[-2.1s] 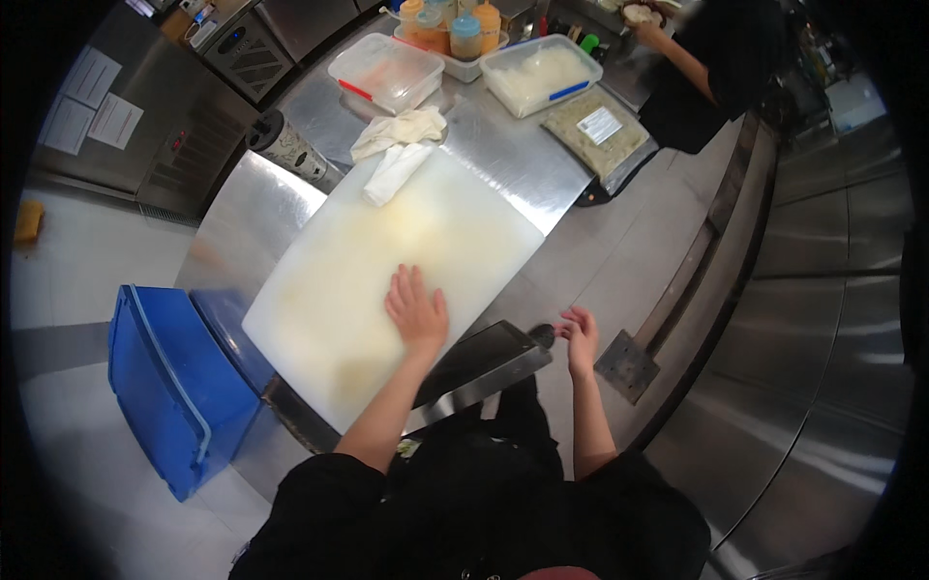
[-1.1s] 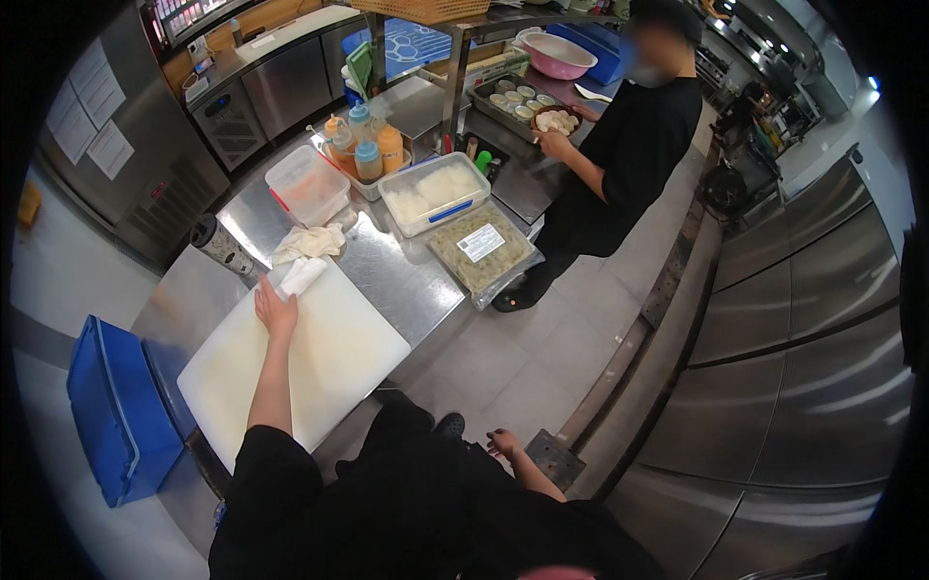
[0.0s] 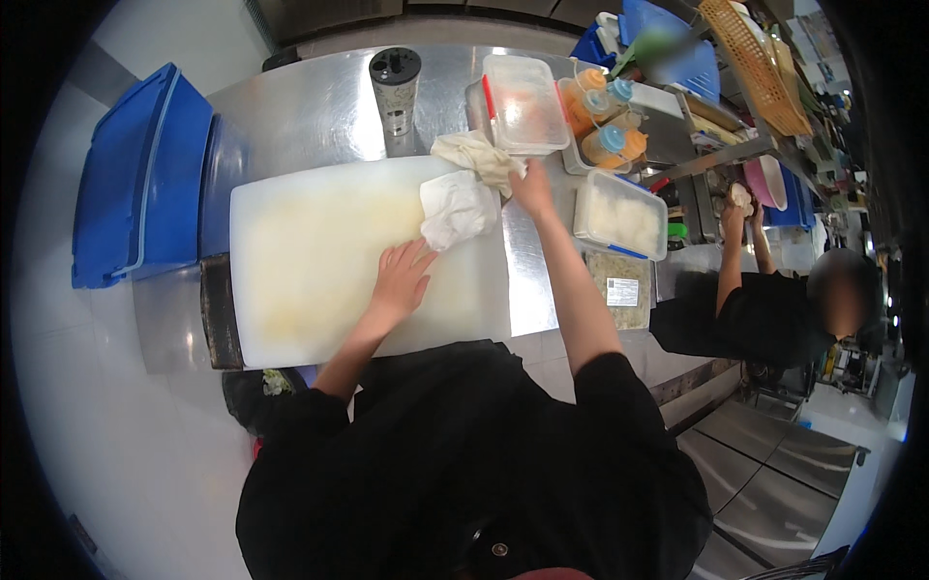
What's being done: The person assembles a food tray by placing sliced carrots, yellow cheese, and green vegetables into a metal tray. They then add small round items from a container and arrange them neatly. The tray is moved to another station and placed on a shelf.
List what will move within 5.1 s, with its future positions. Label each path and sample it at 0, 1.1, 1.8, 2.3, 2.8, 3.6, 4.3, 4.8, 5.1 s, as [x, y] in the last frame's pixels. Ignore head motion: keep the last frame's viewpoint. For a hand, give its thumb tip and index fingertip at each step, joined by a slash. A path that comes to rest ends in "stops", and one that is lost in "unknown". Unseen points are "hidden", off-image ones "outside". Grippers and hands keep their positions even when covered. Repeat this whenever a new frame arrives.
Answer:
white cloth: [457, 209] [476, 208] [485, 200] [529, 253] [538, 149] [455, 224] [424, 219] stops
cream cloth: [478, 157] [524, 273] [532, 272] [557, 255] [557, 255] [557, 255] [557, 255] [543, 258] [569, 286]
left hand: [424, 279]/[431, 256] [444, 217]/[435, 211] [463, 163]/[460, 159] [505, 236]/[511, 227] [407, 135]/[415, 117] [393, 220]/[387, 200] [438, 317]/[442, 301] [513, 243]/[516, 229] [511, 245]/[510, 243]
right hand: [507, 177]/[519, 169] [530, 318]/[532, 316] [547, 301]/[549, 300] [516, 244]/[518, 221] [616, 179]/[615, 158] [519, 226]/[530, 218] [483, 228]/[487, 208] [544, 275]/[547, 281] [594, 317]/[596, 318]

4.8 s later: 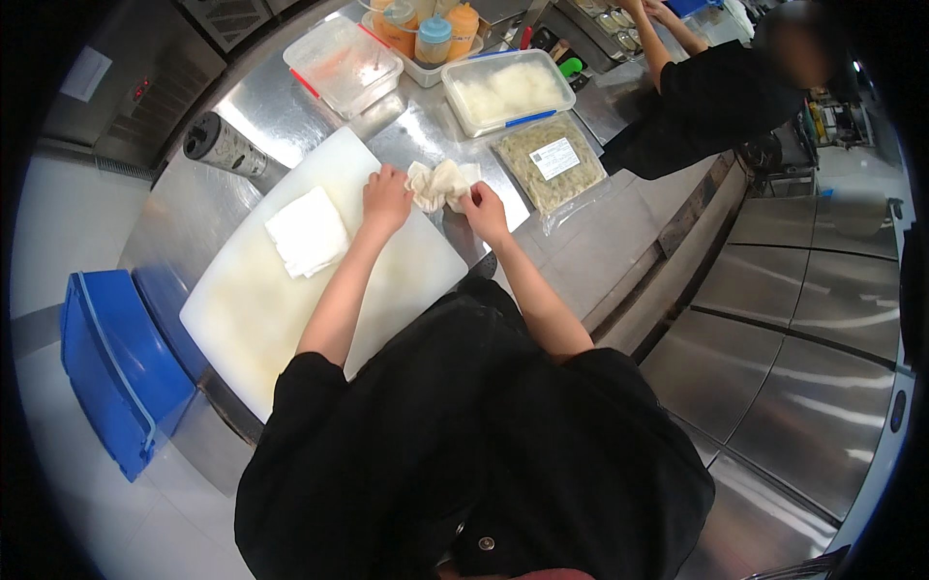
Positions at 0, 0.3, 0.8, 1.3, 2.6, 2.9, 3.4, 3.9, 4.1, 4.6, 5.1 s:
cream cloth: [441, 184] [467, 198] [446, 255] [455, 179] [415, 227] [405, 224] [372, 240] [409, 182] [419, 28] hidden hidden
left hand: [409, 190]/[403, 175] [398, 196]/[396, 195] [375, 245]/[352, 207] [429, 200]/[415, 191] [368, 230]/[354, 220] [367, 238]/[350, 226] [356, 268]/[343, 270] [353, 257]/[350, 266] stops
right hand: [462, 197]/[471, 199] [525, 208]/[529, 208] [468, 233]/[450, 214] [488, 146]/[471, 132] [474, 199]/[480, 182] [454, 212]/[465, 200] [400, 227]/[413, 211] [404, 161]/[401, 158] outside unknown

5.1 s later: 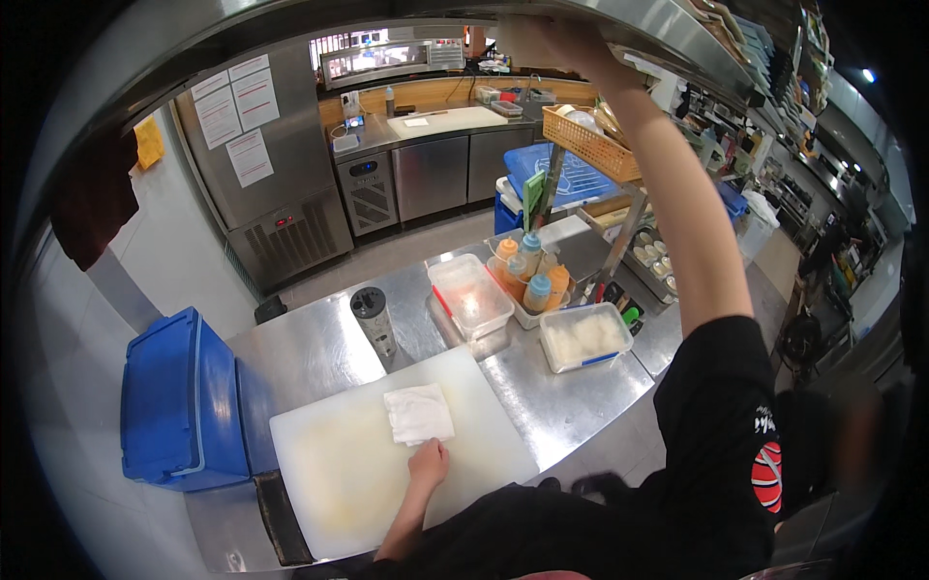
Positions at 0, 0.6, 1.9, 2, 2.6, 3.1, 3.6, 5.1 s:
clear container with red clips: [470, 296] [470, 296] [485, 418] [499, 433] [515, 462] [523, 489] [514, 513] [535, 456]
stainless steel fridge door: hidden hidden hidden hidden hidden [560, 450] [548, 485] [653, 499]
left hand: [442, 450]/[438, 451] [457, 468]/[445, 464] [448, 453]/[442, 437] [453, 468]/[450, 449] [456, 492]/[458, 473] [473, 540]/[459, 519] [452, 558]/[448, 535] [508, 470]/[503, 470]
right hand: [541, 26]/[541, 7] [565, 492]/[564, 491] [520, 495]/[509, 480] [510, 503]/[499, 489] [524, 485]/[522, 471] [468, 516]/[466, 507] [544, 576]/[540, 576] [694, 519]/[696, 517]

